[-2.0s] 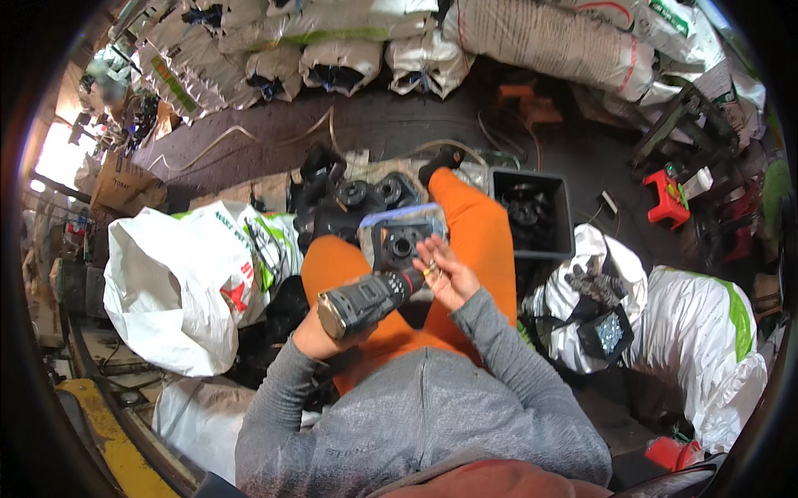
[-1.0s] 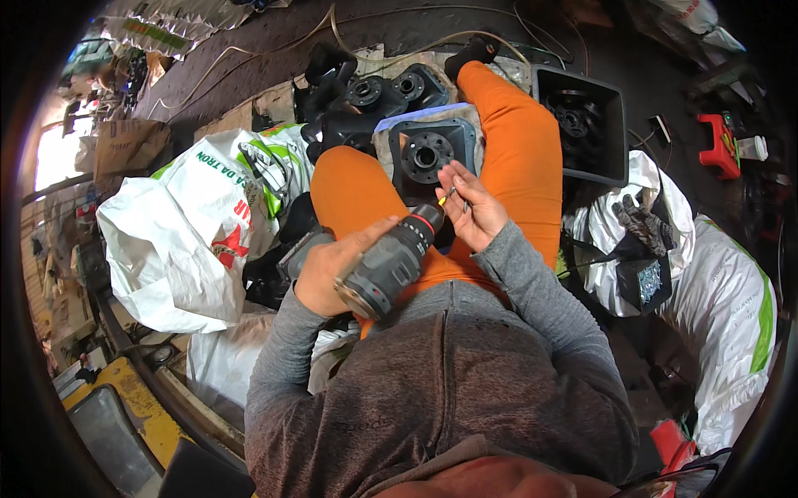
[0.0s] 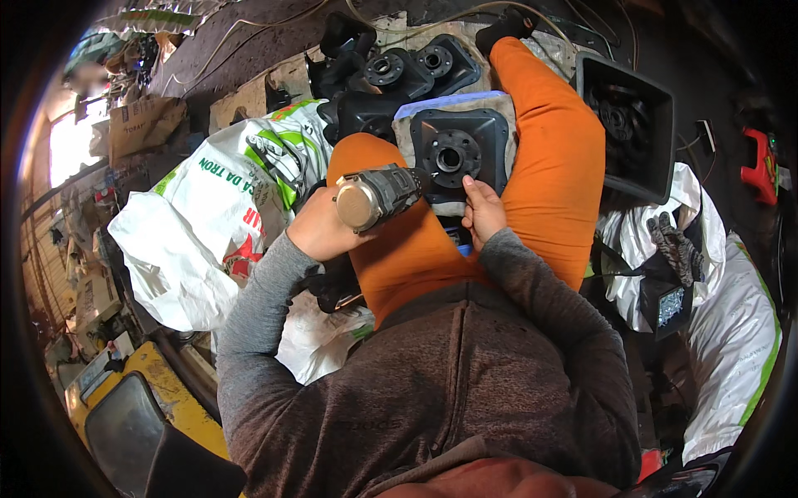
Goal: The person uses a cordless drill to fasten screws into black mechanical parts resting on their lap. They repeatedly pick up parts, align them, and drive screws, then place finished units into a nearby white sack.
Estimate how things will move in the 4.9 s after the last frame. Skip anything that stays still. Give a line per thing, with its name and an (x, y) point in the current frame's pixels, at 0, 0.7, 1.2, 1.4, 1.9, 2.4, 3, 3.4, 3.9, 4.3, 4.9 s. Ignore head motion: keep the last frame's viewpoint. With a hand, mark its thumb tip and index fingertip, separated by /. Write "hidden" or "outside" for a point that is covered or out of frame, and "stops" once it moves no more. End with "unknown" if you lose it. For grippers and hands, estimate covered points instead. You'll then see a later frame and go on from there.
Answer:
grey cordless drill: (378, 195) (392, 199) (381, 249) (397, 278) (386, 258) (387, 261) (403, 267) (408, 260) (396, 209) (422, 204) (409, 202)
left hand: (376, 229)/(373, 201) (386, 224)/(392, 185) (387, 281)/(393, 242) (402, 312)/(409, 263) (393, 291)/(399, 259) (392, 287)/(403, 245) (394, 283)/(411, 231) (403, 280)/(415, 223) (387, 241)/(399, 201) (408, 228)/(428, 185) (410, 238)/(419, 204)
right hand: (467, 176)/(461, 185) (461, 181)/(457, 191) (481, 208)/(469, 189) (489, 211)/(473, 185) (476, 213)/(457, 206) (480, 202)/(467, 197) (474, 196)/(458, 189) (473, 192)/(460, 183) (456, 189)/(448, 190) (452, 185)/(442, 190) (452, 177)/(446, 189)

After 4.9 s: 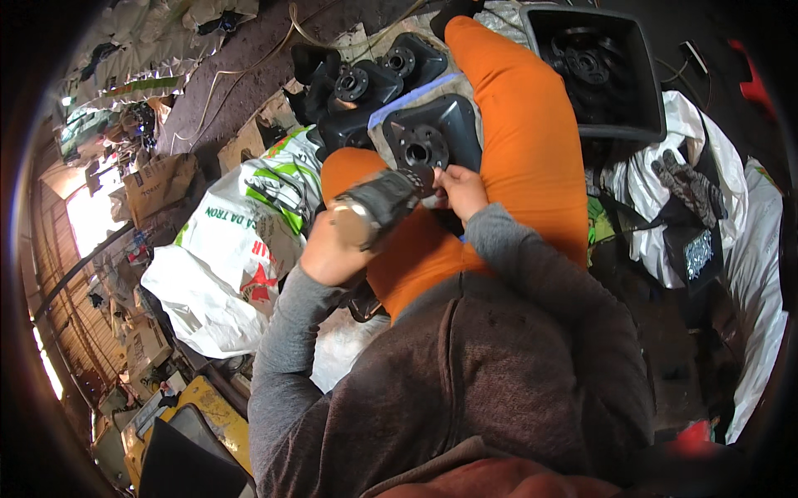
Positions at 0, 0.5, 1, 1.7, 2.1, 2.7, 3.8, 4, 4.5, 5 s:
grey cordless drill: (377, 205) (378, 245) (372, 256) (355, 210) (350, 192) (343, 185) (373, 179) (375, 194) (417, 266) (417, 266)
black square horn with fitted flange: (428, 143) (430, 146) (430, 146) (430, 146) (429, 145) (429, 145) (432, 147) (430, 140) (326, 250) (224, 228)
left hand: (385, 239)/(386, 205) (382, 295)/(381, 258) (378, 295)/(375, 255) (356, 244)/(356, 206) (354, 217)/(353, 189) (350, 216)/(350, 190) (370, 198)/(378, 159) (376, 229)/(371, 183) (228, 378)/(209, 358) (228, 218)/(223, 218)
right hand: (434, 170)/(432, 183) (471, 205)/(443, 181) (469, 210)/(440, 183) (460, 168)/(454, 162) (440, 156)/(450, 121) (464, 141)/(460, 124) (438, 164)/(442, 170) (441, 145)/(448, 150) (368, 247)/(354, 245) (365, 235)/(356, 223)

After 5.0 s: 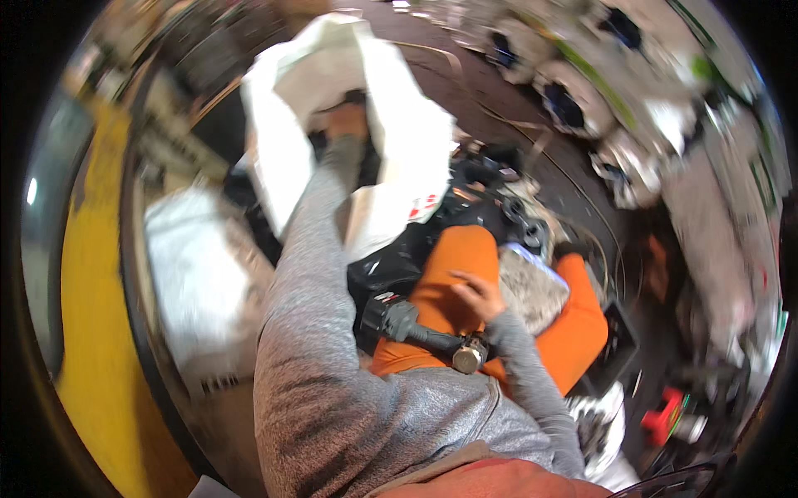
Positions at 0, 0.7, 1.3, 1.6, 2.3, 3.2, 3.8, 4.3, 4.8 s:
grey cordless drill: (436, 340) (436, 340) (436, 340) (436, 340) (436, 340) (451, 334) (472, 321) (468, 307) (486, 276)
black square plastic horn: hidden (548, 255) (512, 295) (534, 304) stops
black round flange with holes: hidden hidden (608, 335) (561, 308) (526, 300) (538, 303) (538, 303) (538, 303) (520, 301)
left hand: (358, 121)/(353, 113) (544, 252)/(589, 233) (506, 345)/(523, 336) (547, 301)/(552, 280) (528, 296)/(530, 277) (463, 350)/(479, 326) (489, 350)/(505, 323) (484, 327)/(510, 309) (499, 298)/(509, 279)
right hand: (456, 292)/(452, 277) (590, 362)/(595, 360) (600, 342)/(604, 344) (575, 323)/(568, 323) (592, 380)/(584, 392) (523, 351)/(555, 327) (532, 353)/(572, 329) (538, 336)/(561, 313) (531, 306)/(528, 303)

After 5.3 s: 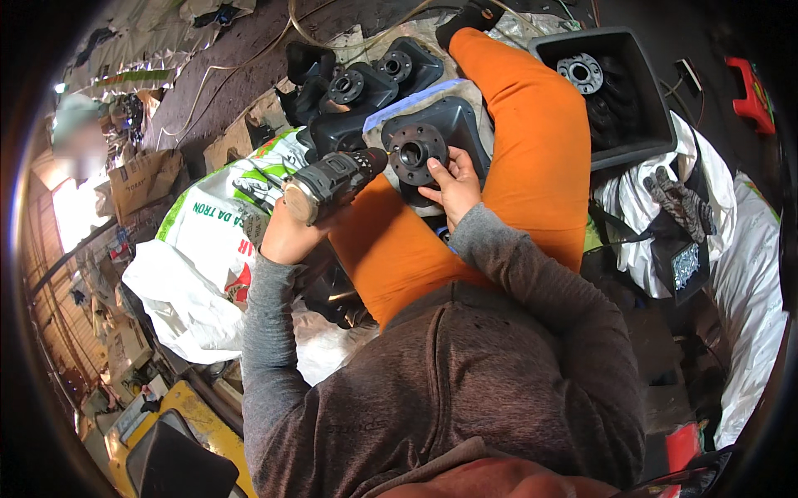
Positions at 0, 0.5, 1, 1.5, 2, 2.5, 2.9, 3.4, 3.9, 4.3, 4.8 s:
grey cordless drill: (332, 181) (332, 174) (353, 168) (360, 163) (452, 111) (448, 117) (343, 214) (349, 257) (379, 283) (354, 255) (360, 224)
left hand: (344, 213)/(339, 188) (344, 206)/(339, 178) (343, 201)/(345, 172) (350, 198)/(349, 164) (450, 147)/(447, 136) (450, 155)/(448, 138) (360, 264)/(352, 206) (365, 288)/(357, 257) (379, 297)/(370, 256) (360, 280)/(355, 243) (355, 246)/(359, 210)
right hand: (431, 159)/(436, 153) (436, 165)/(445, 158) (444, 174)/(455, 171) (447, 172)/(458, 163) (470, 213)/(480, 188) (496, 211)/(485, 191) (466, 176)/(450, 169) (457, 191)/(451, 184) (454, 194)/(447, 185) (462, 187)/(459, 180) (454, 158)/(458, 150)

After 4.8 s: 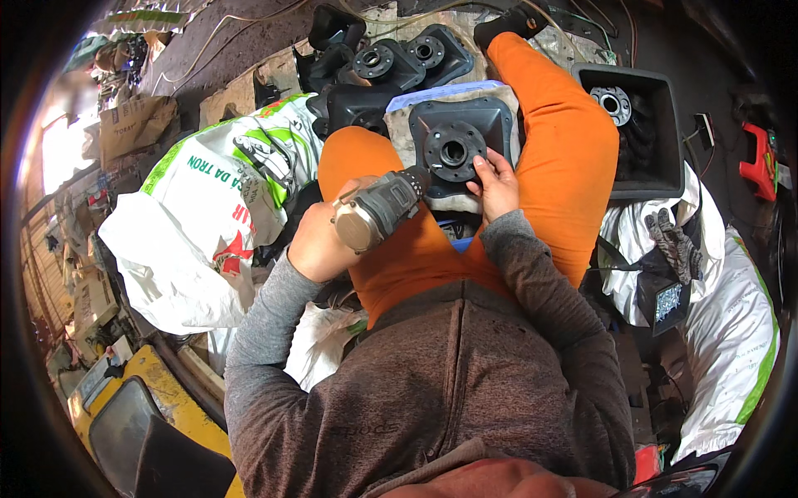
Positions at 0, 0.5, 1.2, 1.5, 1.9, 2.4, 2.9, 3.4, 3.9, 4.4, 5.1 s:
grey cordless drill: (378, 209) (384, 199) (383, 187) (342, 205) (367, 229) (364, 222) (367, 222) (360, 236) (372, 240) (370, 247) (367, 240)
small bunch of silver screws: hidden hidden hidden hidden hidden hidden (665, 303) (681, 293) (496, 201) (482, 205) (478, 198)
left hand: (369, 231)/(379, 195) (375, 227)/(384, 187) (365, 224)/(375, 194) (349, 238)/(343, 205) (373, 255)/(372, 229) (371, 251)/(370, 224) (372, 248)/(372, 224) (369, 266)/(372, 247) (377, 279)/(380, 252) (372, 276)/(379, 238) (371, 270)/(378, 234)
right hand: (476, 157)/(479, 150) (472, 160)/(473, 153) (461, 155)/(468, 148) (488, 188)/(508, 163) (656, 302)/(661, 296) (657, 297)/(661, 296) (672, 296)/(671, 296) (686, 293)/(686, 287) (508, 199)/(495, 190) (488, 196)/(479, 195) (486, 185)/(478, 195)

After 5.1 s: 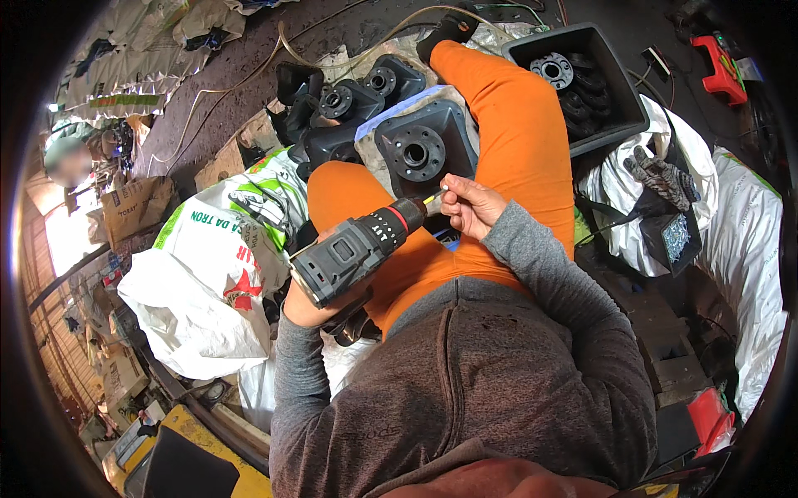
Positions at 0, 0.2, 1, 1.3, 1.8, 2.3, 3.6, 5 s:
grey cordless drill: (353, 249) (349, 251) (354, 242) (352, 236) (375, 199) (395, 198) (345, 232) (376, 166)
left hand: (364, 277)/(360, 240) (360, 284)/(353, 241) (359, 275)/(358, 229) (358, 266)/(358, 223) (370, 231)/(371, 201) (395, 222)/(400, 173) (361, 270)/(353, 245) (372, 194)/(371, 157)
right hand: (450, 175)/(446, 187) (446, 182)/(445, 192) (444, 172)/(428, 185) (441, 180)/(426, 187) (421, 199)/(420, 189) (421, 203)/(423, 187) (440, 184)/(427, 182) (431, 160)/(426, 141)

